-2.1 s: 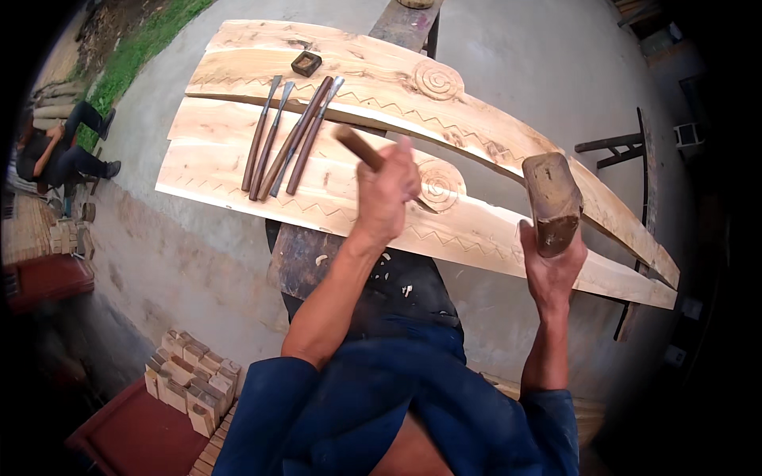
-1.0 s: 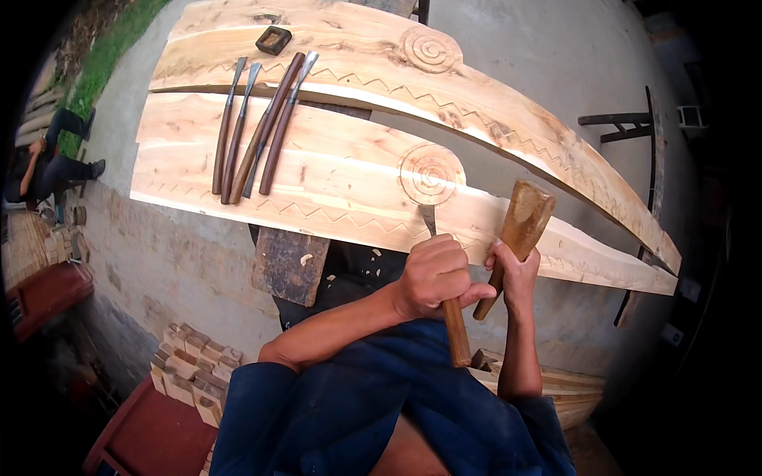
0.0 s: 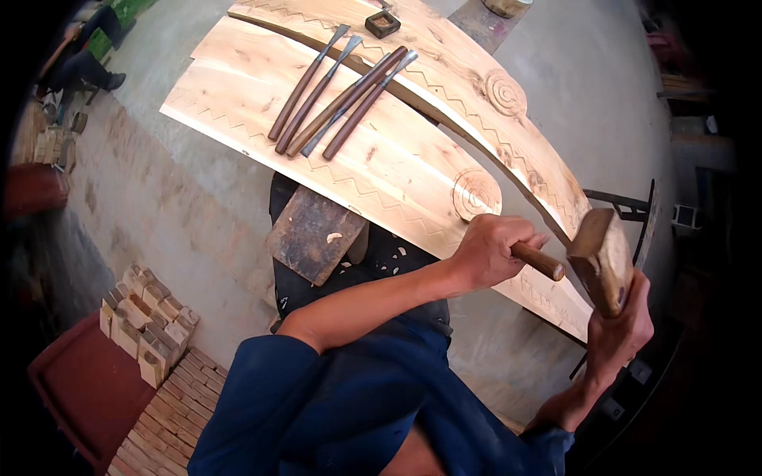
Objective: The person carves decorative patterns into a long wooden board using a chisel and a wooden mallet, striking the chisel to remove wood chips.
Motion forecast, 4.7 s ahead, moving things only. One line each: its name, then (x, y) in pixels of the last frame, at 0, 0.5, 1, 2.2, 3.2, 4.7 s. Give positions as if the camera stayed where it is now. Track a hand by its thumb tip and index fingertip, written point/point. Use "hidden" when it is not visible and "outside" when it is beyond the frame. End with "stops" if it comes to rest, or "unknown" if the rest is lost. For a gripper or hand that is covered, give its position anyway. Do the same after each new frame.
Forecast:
wooden mallet: (605, 274) (655, 318) (553, 250) (525, 246) (528, 263) (531, 265)
wide chisel with light brown handle: (510, 245) (526, 240) (517, 229) (512, 234) (496, 298) (497, 292)
left hand: (544, 238)/(511, 245) (555, 239)/(521, 241) (544, 235)/(516, 232) (543, 237)/(511, 237) (529, 318)/(498, 301) (531, 310)/(502, 295)
right hand: (610, 297)/(630, 281) (621, 299)/(642, 289) (525, 258)/(531, 255) (502, 252)/(513, 244) (507, 265)/(507, 268) (508, 265)/(509, 269)

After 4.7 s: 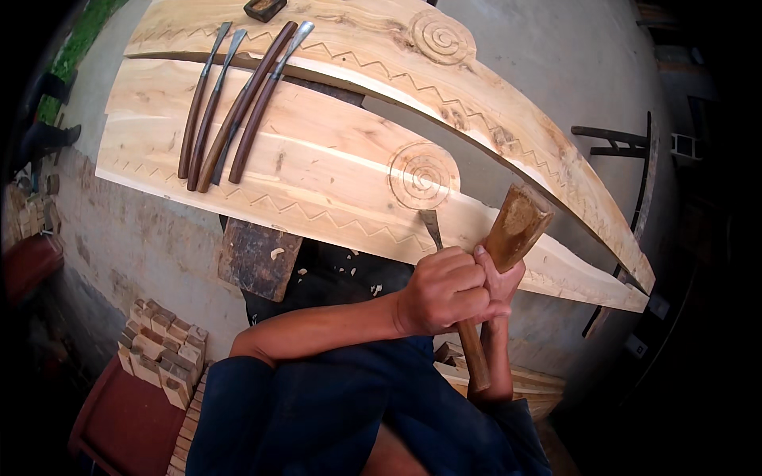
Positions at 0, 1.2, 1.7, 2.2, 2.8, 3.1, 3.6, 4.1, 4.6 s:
wooden mallet: (508, 242) (613, 282) (693, 379) (650, 415) (532, 258) (529, 253) (529, 254) (537, 247) (647, 402)
wide chisel with light brown handle: (455, 300) (493, 237) (490, 240) (491, 247) (473, 317) (490, 290) (493, 278) (502, 266) (516, 246)
left hand: (502, 315)/(460, 304) (530, 224)/(491, 240) (530, 225)/(489, 243) (528, 227)/(489, 243) (520, 342)/(478, 320) (535, 309)/(500, 296) (536, 288)/(509, 283) (544, 266)/(507, 269) (551, 231)/(516, 246)
right hand: (481, 246)/(482, 250) (613, 311)/(636, 292) (666, 343)/(682, 339) (661, 374)/(667, 373) (512, 260)/(505, 269) (512, 254)/(507, 261) (510, 257)/(507, 262) (527, 257)/(513, 262) (657, 384)/(671, 373)

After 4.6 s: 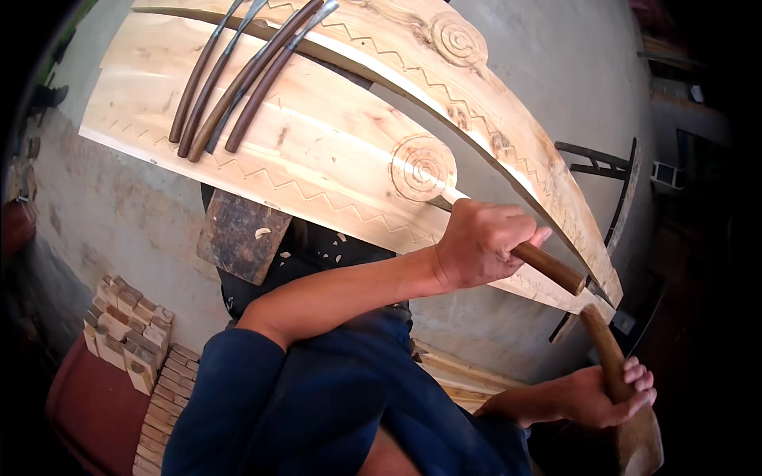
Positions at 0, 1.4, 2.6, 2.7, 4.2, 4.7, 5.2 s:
wooden mallet: (625, 395) (587, 330) (515, 254) (516, 254) (646, 372) (556, 274) (524, 254)
wide chisel with light brown handle: (508, 243) (455, 304) (506, 250) (507, 247) (513, 229) (470, 271) (504, 250)
left hand: (541, 231)/(509, 242) (495, 320)/(460, 303) (538, 250)/(509, 252) (541, 244)/(510, 249) (545, 212)/(512, 223) (495, 297)/(475, 282) (538, 254)/(508, 254)
right hand: (635, 379)/(647, 370) (556, 295)/(575, 292) (504, 251)/(498, 253) (506, 250)/(501, 248) (663, 353)/(668, 361) (524, 267)/(529, 270) (497, 252)/(501, 258)

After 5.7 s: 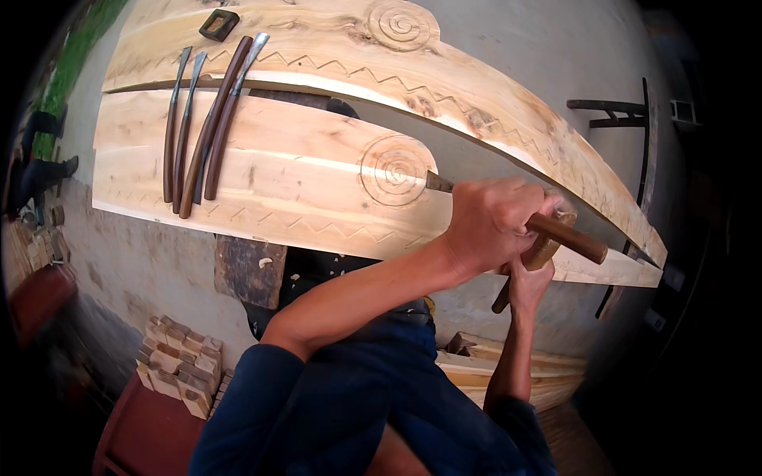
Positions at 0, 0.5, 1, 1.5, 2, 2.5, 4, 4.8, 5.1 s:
wooden mallet: (539, 248) (682, 298) (688, 305) (628, 207) (631, 252) (509, 230) stops
wide chisel with light brown handle: (517, 214) (520, 178) (516, 183) (509, 189) (514, 217) (429, 295) (257, 124) stops
narrow chisel with dark brown handle: (171, 124) (171, 124) (171, 124) (171, 124) (171, 124) (171, 124) (171, 124) (154, 84) (152, 51)
left hand: (556, 205)/(521, 218) (543, 172)/(530, 177) (542, 170)/(519, 186) (539, 172)/(508, 190) (549, 203)/(514, 218) (455, 316)/(432, 310) (232, 142)/(244, 120) (157, 84)/(156, 78) (158, 51)/(158, 51)
right hand: (510, 243)/(520, 241) (709, 272)/(707, 271) (725, 310)/(715, 316) (634, 236)/(648, 229) (592, 262)/(606, 259) (486, 237)/(506, 232) (497, 230)/(511, 228) stops

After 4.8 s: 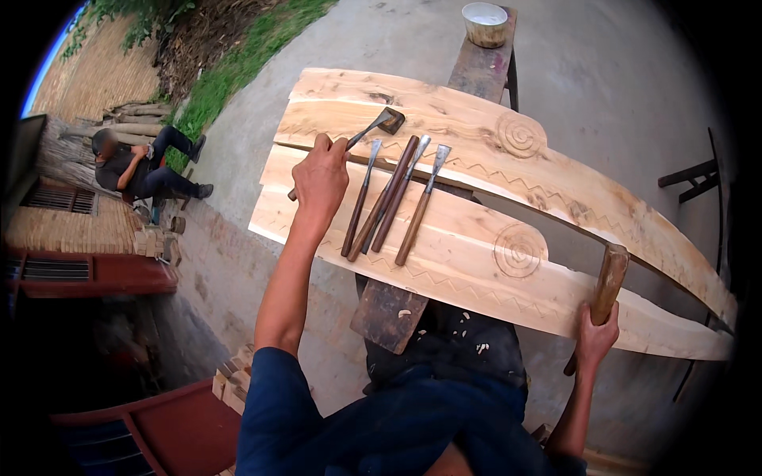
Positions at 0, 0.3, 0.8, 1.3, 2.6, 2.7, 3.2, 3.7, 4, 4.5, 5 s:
wooden mallet: (604, 300) (605, 301) (600, 301) (601, 301) (622, 293) (622, 292) (624, 290) (602, 324) (589, 341) (615, 309) (715, 324)
narrow chisel with dark brown handle: (342, 152) (341, 126) (357, 138) (434, 186) (598, 300) (597, 299) (598, 291) (605, 257) (606, 267) (609, 244) (600, 260)
left hand: (344, 153)/(343, 148) (346, 127)/(345, 127) (348, 131)/(362, 111) (456, 200)/(452, 176) (628, 308)/(610, 297) (630, 304)/(609, 298) (630, 290)/(606, 293) (627, 250)/(615, 256) (626, 268)/(622, 265) (627, 245)/(621, 244) (624, 252)/(607, 262)
right hand: (588, 304)/(601, 304) (589, 308)/(601, 305) (585, 307)/(600, 302) (585, 307)/(600, 302) (605, 305)/(612, 302) (605, 305)/(611, 302) (605, 302)/(611, 299) (597, 303)/(602, 305) (600, 301)/(609, 295) (597, 302)/(603, 303) (688, 308)/(709, 291)

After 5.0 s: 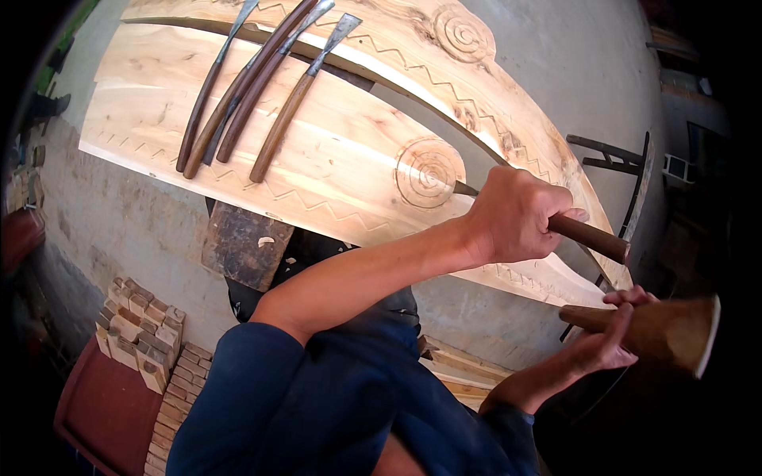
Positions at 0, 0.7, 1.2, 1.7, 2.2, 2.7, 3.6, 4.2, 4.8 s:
wooden mallet: (649, 330) (641, 266) (620, 324) (613, 318) (614, 309) (617, 308) (640, 253) (655, 350) (665, 340)
narrow chisel with dark brown handle: (542, 218) (536, 214) (537, 248) (536, 238) (544, 203) stops
left hand: (572, 219)/(549, 223) (566, 213)/(537, 219) (576, 255)/(538, 253) (575, 235)/(536, 240) (575, 201)/(555, 209) (568, 203)/(557, 207) (567, 200)/(545, 210) (566, 199)/(538, 210) (568, 203)/(536, 214)
right hand: (624, 301)/(646, 293) (624, 279)/(644, 268) (589, 300)/(610, 290) (581, 297)/(604, 282) (580, 289)/(604, 279) (588, 287)/(608, 277) (617, 255)/(642, 245) (670, 318)/(673, 319) (653, 304)/(664, 303)

